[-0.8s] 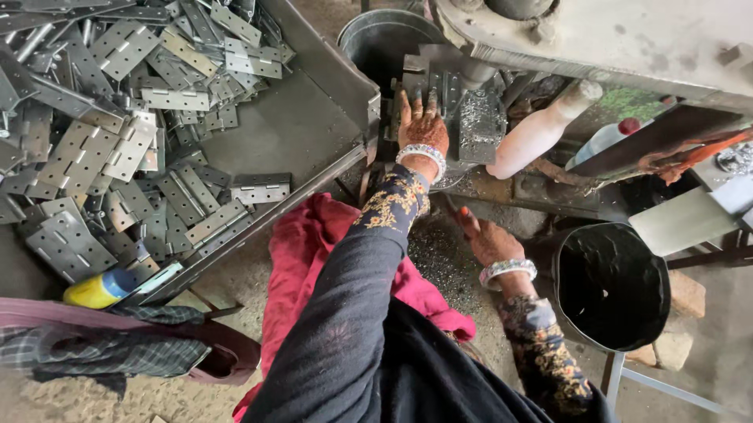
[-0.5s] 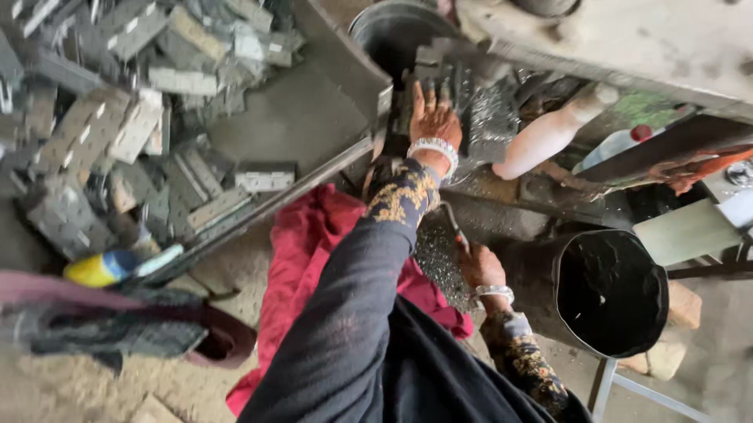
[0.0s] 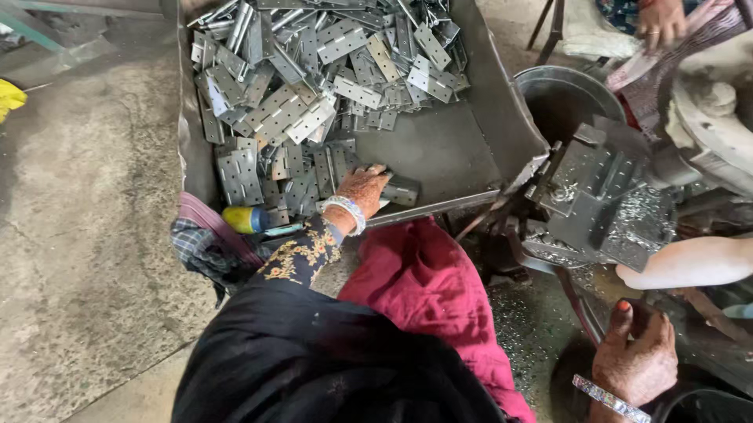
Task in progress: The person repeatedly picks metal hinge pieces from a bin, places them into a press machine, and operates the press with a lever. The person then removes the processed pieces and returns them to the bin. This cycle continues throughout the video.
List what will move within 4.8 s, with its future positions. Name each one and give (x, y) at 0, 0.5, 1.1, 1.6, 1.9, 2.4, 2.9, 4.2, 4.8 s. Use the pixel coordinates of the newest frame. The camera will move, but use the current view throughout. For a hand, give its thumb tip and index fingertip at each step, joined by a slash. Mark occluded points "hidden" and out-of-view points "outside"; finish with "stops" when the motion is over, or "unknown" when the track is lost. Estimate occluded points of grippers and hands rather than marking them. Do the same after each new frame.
metal press lever: (585, 315) (574, 285) (577, 282) (570, 299) (568, 290) (561, 307) (565, 298) (578, 282) (576, 280)
steel hinge with holes: (393, 189) (417, 149) (582, 195) (607, 164) (593, 170) (597, 162) (601, 157) (583, 203) (591, 195)
left hand: (387, 194)/(390, 174) (404, 154)/(403, 157) (583, 228)/(575, 205) (597, 187)/(588, 195) (588, 203)/(586, 183) (587, 197)/(584, 177) (583, 194)/(583, 174) (558, 229)/(565, 225) (574, 218)/(588, 192)
right hand: (621, 303)/(630, 319) (586, 291)/(607, 292) (561, 292)/(592, 289) (554, 301)/(565, 316) (556, 309)/(569, 325) (556, 305)/(571, 318) (554, 306)/(566, 320) (604, 288)/(636, 279) (564, 286)/(592, 289)

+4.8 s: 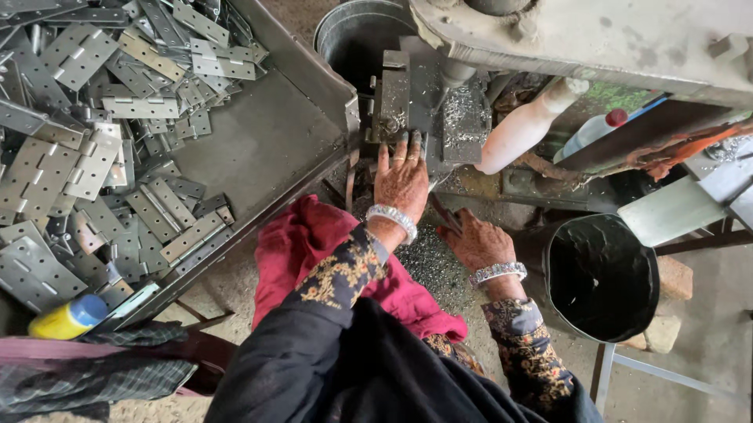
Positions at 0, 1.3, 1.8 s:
metal press lever: (446, 216) (442, 221) (444, 235)
steel hinge with holes: (420, 139) (419, 107) (421, 89)
left hand: (419, 164)/(419, 136) (422, 131)/(418, 115) (426, 114)/(421, 101)
right hand: (438, 227)/(462, 216) (451, 242)/(464, 243) (441, 241)/(456, 245)

